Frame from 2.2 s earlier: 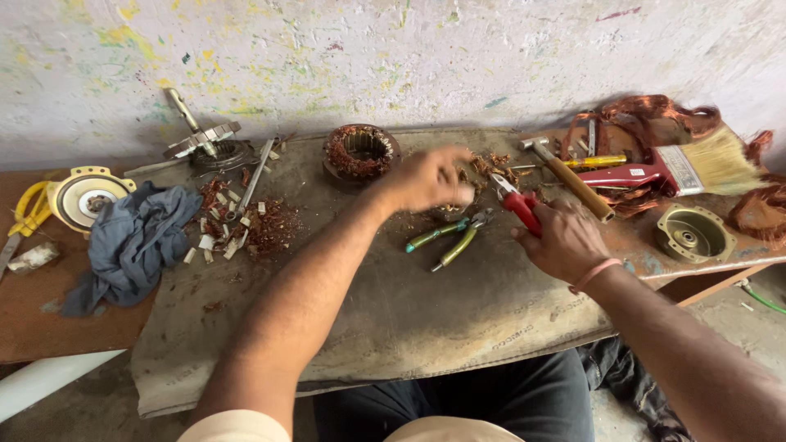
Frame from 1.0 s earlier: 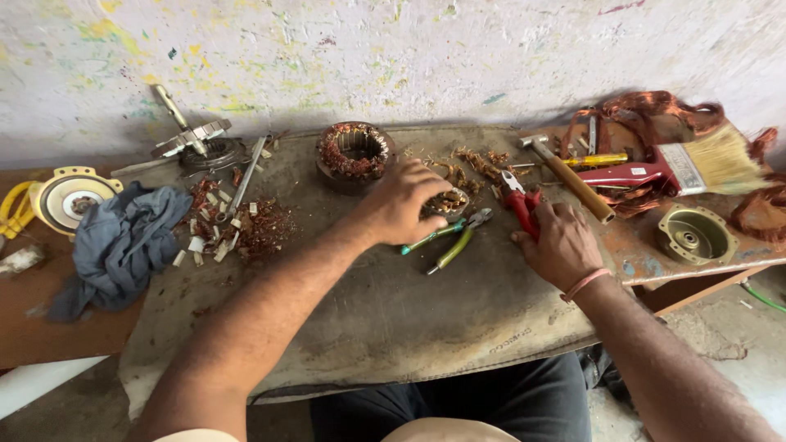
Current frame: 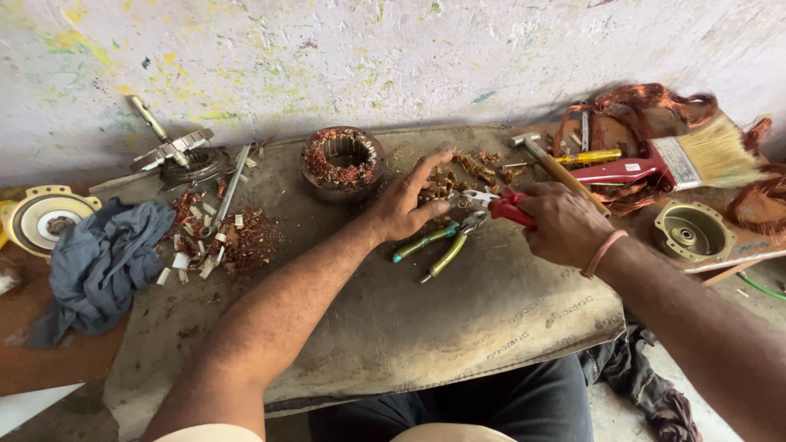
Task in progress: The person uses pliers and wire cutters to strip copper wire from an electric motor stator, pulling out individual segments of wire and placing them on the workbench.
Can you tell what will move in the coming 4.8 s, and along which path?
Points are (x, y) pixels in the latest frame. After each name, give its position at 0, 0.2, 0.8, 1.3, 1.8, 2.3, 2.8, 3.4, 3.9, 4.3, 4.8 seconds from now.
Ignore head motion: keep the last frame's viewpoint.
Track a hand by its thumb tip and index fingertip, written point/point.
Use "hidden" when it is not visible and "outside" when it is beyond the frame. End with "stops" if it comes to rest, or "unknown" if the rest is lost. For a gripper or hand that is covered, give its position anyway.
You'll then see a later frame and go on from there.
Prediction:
red-handled pliers: (505, 207) (493, 205) (488, 202) (490, 198) (483, 195) (478, 191) (488, 200) (487, 191) (480, 192) stops
small motor stator with copper windings: (436, 196) (433, 195) (433, 191) (432, 189) (430, 186) (423, 174) (428, 184) (428, 182) (424, 169) (425, 174) (429, 176)
left hand: (448, 205)/(446, 152) (449, 206)/(446, 152) (447, 204)/(451, 159) (447, 191)/(445, 167) (438, 178)/(445, 159) (431, 155)/(433, 158) (441, 171)/(445, 158) (445, 177)/(448, 158) (435, 149)/(434, 155) (441, 155)/(440, 157) (440, 161)/(444, 157)
right hand: (534, 226)/(520, 214) (527, 224)/(511, 211) (517, 219)/(506, 207) (509, 221)/(491, 195) (521, 207)/(489, 193) (486, 210)/(492, 203) (529, 212)/(510, 207) (513, 204)/(497, 186) (489, 206)/(500, 194) (509, 217)/(495, 191) (491, 224)/(503, 210)

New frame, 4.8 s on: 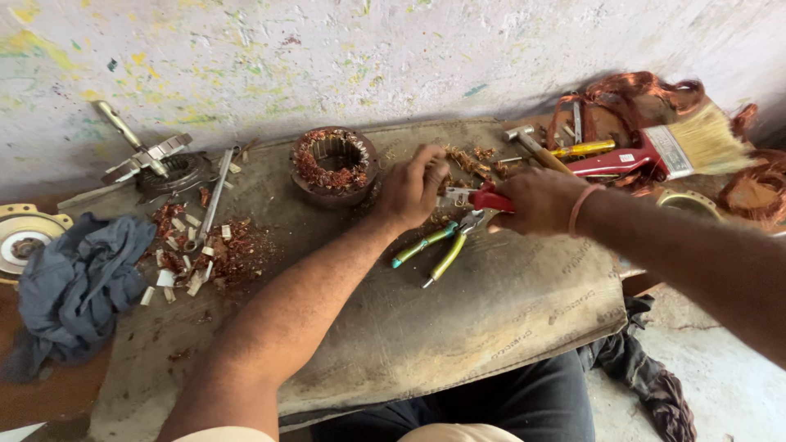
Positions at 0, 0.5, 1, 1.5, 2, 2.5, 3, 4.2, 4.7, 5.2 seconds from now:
red-handled pliers: (486, 200) (483, 209) (489, 199) (488, 203) (482, 189) (516, 200) (526, 202) stops
small motor stator with copper windings: (435, 184) (431, 180) (435, 178) (432, 182) (432, 178) (438, 181) (442, 172) (463, 177) (463, 185) (469, 182)
left hand: (442, 164)/(443, 160) (442, 159)/(440, 158) (443, 155)/(445, 150) (442, 159)/(442, 157) (440, 158)/(441, 155) (434, 153)/(441, 150) (423, 140)/(425, 116) (445, 174)/(443, 157) (450, 174)/(441, 164) (465, 192)/(449, 193)
right hand: (495, 227)/(506, 212) (508, 225)/(501, 212) (502, 211)/(502, 205) (523, 224)/(511, 213) (494, 200)/(501, 186) (513, 222)/(515, 193) (422, 198)/(452, 160) (449, 201)/(452, 151) (495, 155)/(456, 158) (493, 153)/(472, 154)

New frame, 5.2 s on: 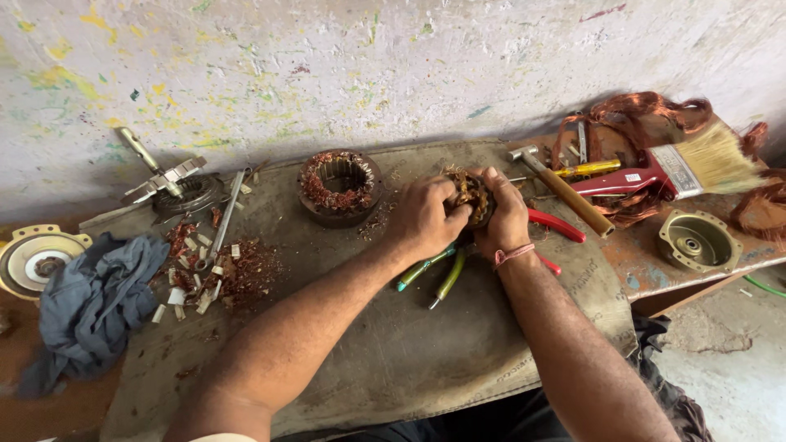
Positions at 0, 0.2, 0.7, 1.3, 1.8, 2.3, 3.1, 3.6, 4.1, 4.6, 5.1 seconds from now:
red-handled pliers: (531, 222) (531, 222) (531, 222) (531, 222) (531, 222) (531, 222) (513, 219) (512, 214) (516, 214) (496, 224) (490, 224)
small motor stator with copper windings: (469, 200) (469, 199) (474, 196) (461, 199) (458, 207) (466, 195) (445, 208) stops
left hand: (465, 211)/(449, 211) (467, 213)/(453, 209) (460, 182)/(445, 199) (451, 190)/(444, 181) (433, 187)/(450, 164) (448, 175)/(440, 138) (442, 230)/(464, 167) (446, 229)/(459, 180) (444, 188)/(446, 172) (446, 192)/(446, 179) (449, 199)/(454, 178)
right hand: (493, 172)/(472, 172) (493, 172)/(472, 171) (501, 171)/(479, 168) (474, 180)/(466, 172) (468, 185)/(461, 175) (498, 174)/(473, 160) (487, 218)/(507, 197) (522, 221)/(534, 210) (538, 231)/(531, 215) (509, 249)/(508, 230) (503, 249)/(503, 230)

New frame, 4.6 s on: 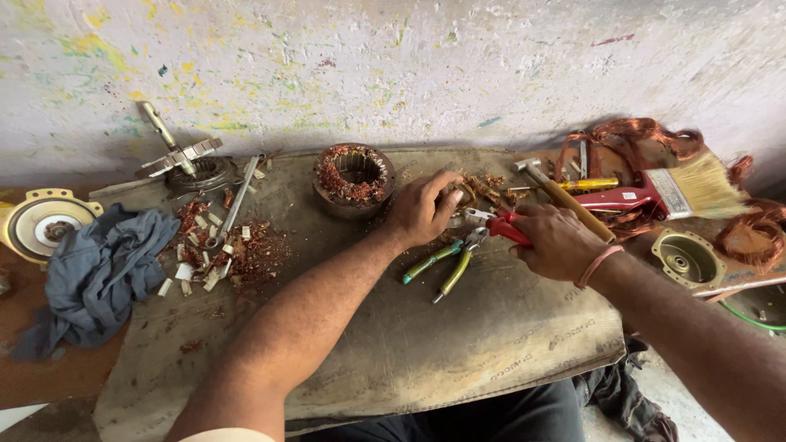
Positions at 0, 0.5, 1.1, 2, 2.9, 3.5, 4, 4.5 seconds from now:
red-handled pliers: (504, 226) (498, 225) (495, 226) (493, 217) (489, 221) (530, 210) (497, 223) (491, 215)
small motor stator with copper windings: (451, 205) (451, 209) (437, 189) (440, 196) (433, 193) (445, 206) stops
left hand: (457, 193)/(458, 181) (459, 200)/(464, 180) (445, 173)/(448, 172) (449, 176)/(452, 177) (443, 171)/(449, 173) (444, 184)/(455, 177) (441, 191)/(456, 180) (442, 191)/(457, 182)
right hand: (512, 252)/(511, 234) (507, 251)/(506, 233) (491, 249)/(506, 247) (516, 241)/(512, 229) (490, 247)/(494, 242) (546, 229)/(540, 213) (528, 243)/(527, 241) (526, 231)/(511, 224)

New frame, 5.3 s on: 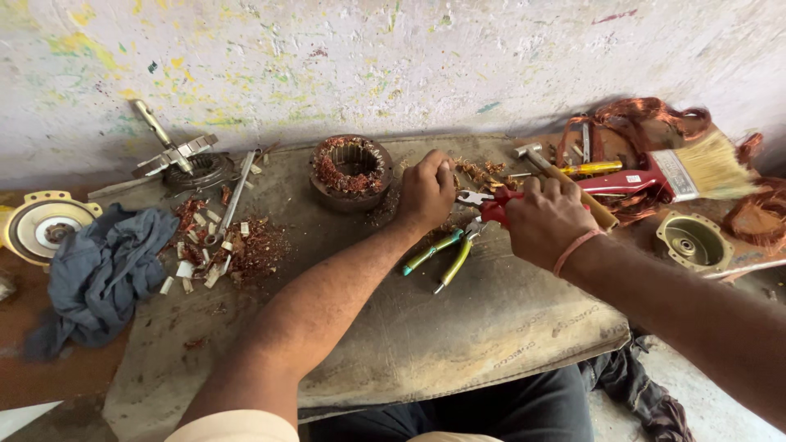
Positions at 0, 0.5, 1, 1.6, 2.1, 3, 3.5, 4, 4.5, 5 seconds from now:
red-handled pliers: (497, 205) (497, 205) (495, 203) (494, 201) (495, 196) (504, 184) (529, 209) stops
small motor stator with copper windings: (443, 188) (454, 198) (447, 190) (449, 192) (448, 190) (448, 187) (454, 165) (465, 167) (458, 167) (469, 168)
left hand: (444, 164)/(451, 173) (454, 173)/(459, 180) (446, 166)/(454, 173) (447, 168)/(455, 172) (445, 168)/(455, 173) (450, 163)/(456, 163) (441, 145)/(441, 130) (445, 138)/(445, 154) (451, 161)/(445, 174) (468, 188)/(455, 184)
right hand: (514, 222)/(521, 215) (533, 231)/(518, 220) (522, 219)/(527, 202) (527, 221)/(510, 212) (517, 212)/(526, 194) (529, 197)/(517, 175) (451, 197)/(486, 140) (437, 189)/(481, 130) (460, 181)/(466, 130) (495, 147)/(460, 139)

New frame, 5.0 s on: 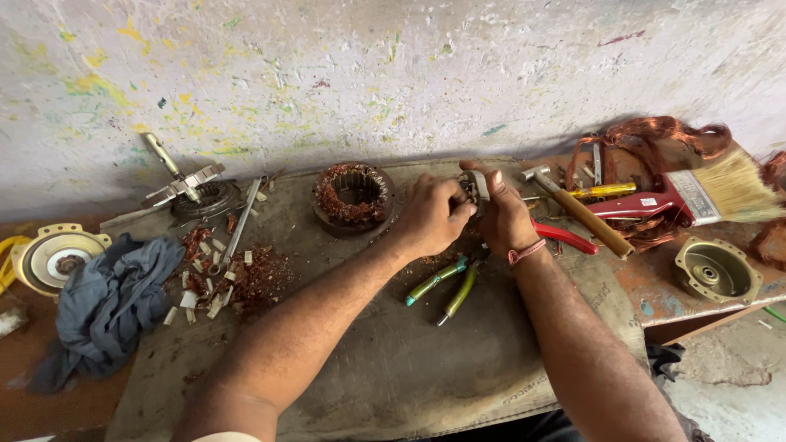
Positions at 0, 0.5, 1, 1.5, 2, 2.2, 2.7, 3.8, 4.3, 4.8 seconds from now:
small motor stator with copper windings: (473, 194) (472, 202) stops
right hand: (498, 174)/(463, 165) (485, 179)/(462, 176) (475, 186)/(459, 185) (474, 188)/(457, 186) (474, 189)/(459, 185) (473, 191)/(458, 184) (477, 187)/(461, 182) (461, 184)/(448, 185) (463, 186)/(453, 188) (466, 182)/(458, 182)

